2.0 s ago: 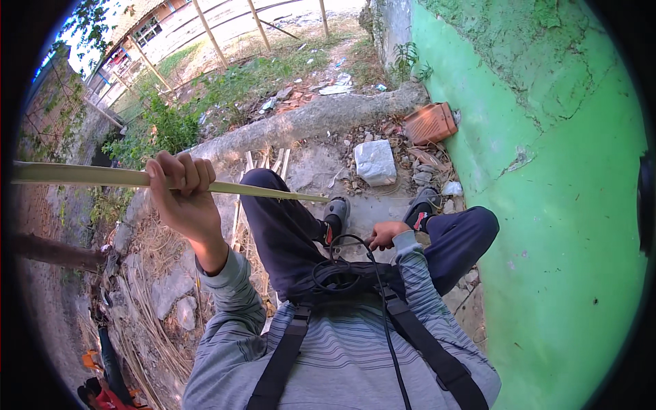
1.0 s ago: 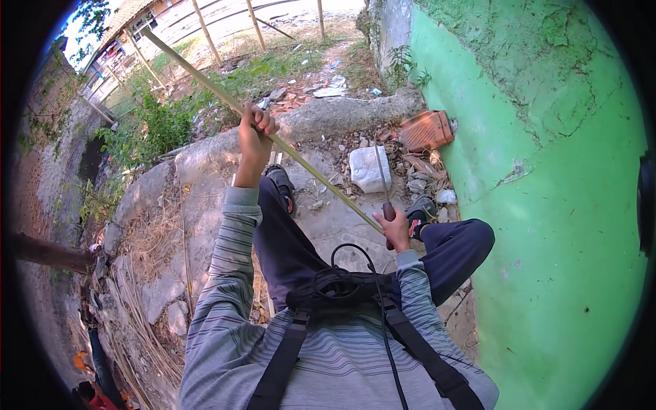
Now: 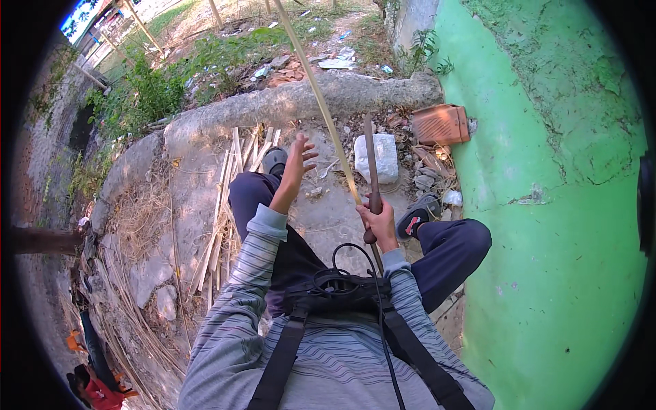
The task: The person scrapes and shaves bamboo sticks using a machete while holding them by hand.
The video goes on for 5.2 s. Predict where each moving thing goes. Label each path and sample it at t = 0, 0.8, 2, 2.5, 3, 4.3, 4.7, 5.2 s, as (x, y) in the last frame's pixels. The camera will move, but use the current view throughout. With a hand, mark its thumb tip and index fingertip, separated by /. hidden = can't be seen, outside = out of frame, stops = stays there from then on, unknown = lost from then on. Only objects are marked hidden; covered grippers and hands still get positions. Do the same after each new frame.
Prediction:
long bamboo strip: (338, 149) (368, 152) (359, 162) (361, 162) (362, 163) (356, 169) stops
machete with brown handle: (372, 172) (387, 150) (351, 194) (339, 203) (349, 188) (330, 211) (323, 216) (324, 217)
left hand: (301, 136)/(309, 140) (360, 227)/(363, 228) (350, 224)/(352, 228) (354, 231)/(345, 232) (355, 240)/(343, 237) (342, 251)/(332, 257) (342, 258)/(330, 263) (340, 257)/(329, 263)
right hand: (358, 207)/(366, 197) (368, 157)/(373, 158) (378, 225)/(377, 218) (370, 230)/(375, 225) (377, 218)/(380, 217) (370, 223)/(373, 221) stops

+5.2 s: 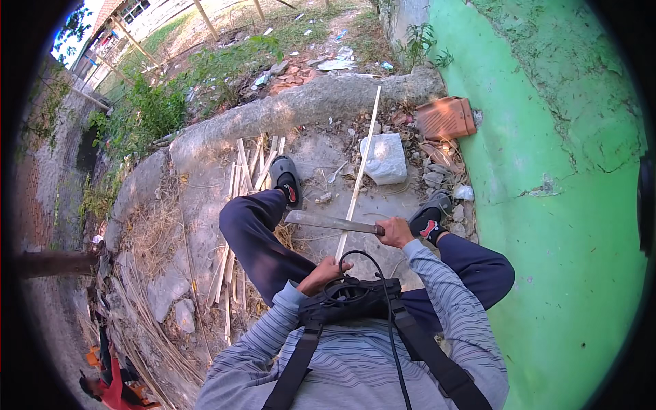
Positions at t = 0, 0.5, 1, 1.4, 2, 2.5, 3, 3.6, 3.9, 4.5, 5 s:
long bamboo strip: (361, 174) (358, 176) (364, 177) (360, 178) (361, 180) (356, 178) (360, 183) (347, 199) (345, 201) (339, 201) (339, 199)
machete with brown handle: (335, 223) (338, 215) (347, 204) (338, 218) (355, 183) (354, 175) (357, 172) (337, 186) (349, 180) (345, 183) (337, 182)
left hand: (353, 264)/(342, 271) (350, 266)/(339, 273) (355, 264)/(344, 270) (351, 267)/(339, 270) (347, 269)/(340, 274) (337, 269)/(330, 277) (334, 273)/(333, 280) (313, 286)/(299, 288) (304, 294)/(288, 295) (297, 303)/(280, 302) (293, 310)/(276, 309)
right hand: (379, 230)/(381, 227) (379, 227)/(383, 225) (384, 224)/(386, 222) (384, 225)/(386, 223) (386, 211)/(389, 210) (383, 203)/(386, 202) (384, 201)/(387, 201) (371, 213)/(372, 211) (373, 211)/(376, 210) (372, 214)/(376, 213) (369, 208)/(373, 205)

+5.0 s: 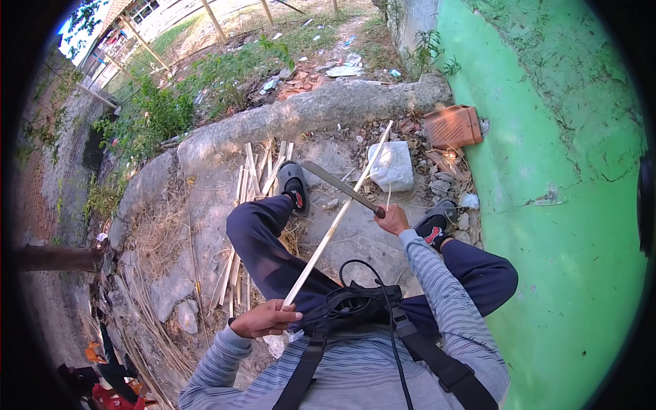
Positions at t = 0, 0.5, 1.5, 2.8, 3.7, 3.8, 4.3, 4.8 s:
long bamboo strip: (346, 206) (349, 205) (333, 232) (294, 226) (288, 221) (283, 220) (294, 221) (291, 219)
machete with brown handle: (344, 189) (375, 165) (380, 184) (329, 213) (326, 208) (325, 209) (343, 210) (308, 193)
left hand: (299, 314)/(282, 313) (278, 311)/(262, 318) (267, 350)/(248, 310) (109, 345)/(145, 295) (103, 332)/(137, 293) (101, 329)/(136, 291) (105, 337)/(138, 291) (108, 350)/(140, 291)
right hand: (376, 215)/(379, 211) (393, 196)/(397, 195) (379, 211)/(385, 216) (338, 248)/(345, 248) (340, 242)/(348, 243) (338, 244)/(344, 244) (351, 244)/(356, 247) (335, 240)/(347, 239)

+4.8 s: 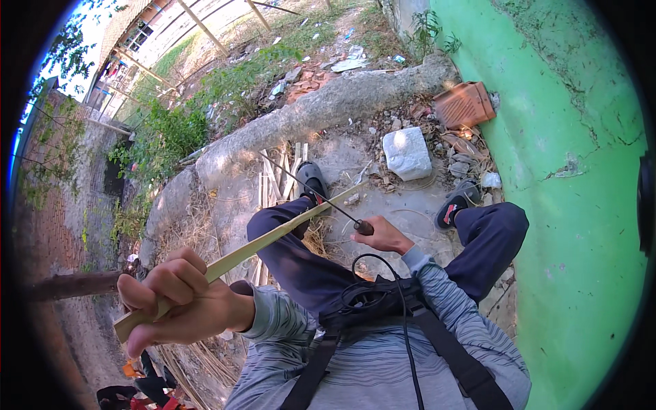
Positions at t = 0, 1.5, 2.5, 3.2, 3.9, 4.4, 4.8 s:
long bamboo strip: (287, 228) (285, 251) (282, 248) (285, 247) (284, 248) (279, 251) (283, 254)
machete with brown handle: (318, 195) (259, 238) (224, 269) (261, 232) (269, 224) (267, 231) (294, 219)
left hand: (131, 360)/(155, 308) (155, 385)/(181, 339) (151, 381)/(171, 332) (150, 378)/(174, 333) (155, 383)/(176, 339) (167, 394)/(181, 342) (176, 400)/(188, 349)
right hand: (350, 238)/(363, 236) (319, 259)/(345, 273) (301, 281)/(329, 281) (317, 254)/(347, 264) (323, 239)/(352, 251) (325, 252)/(352, 254) (345, 248)/(356, 244)

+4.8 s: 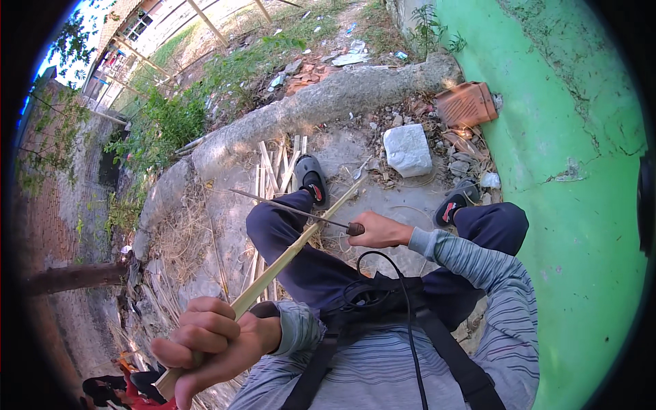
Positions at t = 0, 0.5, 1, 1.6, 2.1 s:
long bamboo strip: (292, 251) (291, 247) (288, 249) (285, 245) (281, 235)
machete with brown handle: (297, 212) (314, 203) (322, 196) (331, 199) (347, 191)
left hand: (180, 407)/(191, 354) (173, 402)/(190, 350) (169, 401)/(188, 348) (165, 399)/(185, 346) (146, 379)/(160, 325)
right hand: (348, 243)/(359, 239) (356, 237)/(366, 237) (355, 234)/(365, 234) (361, 232)/(369, 233) (365, 224)/(372, 227)

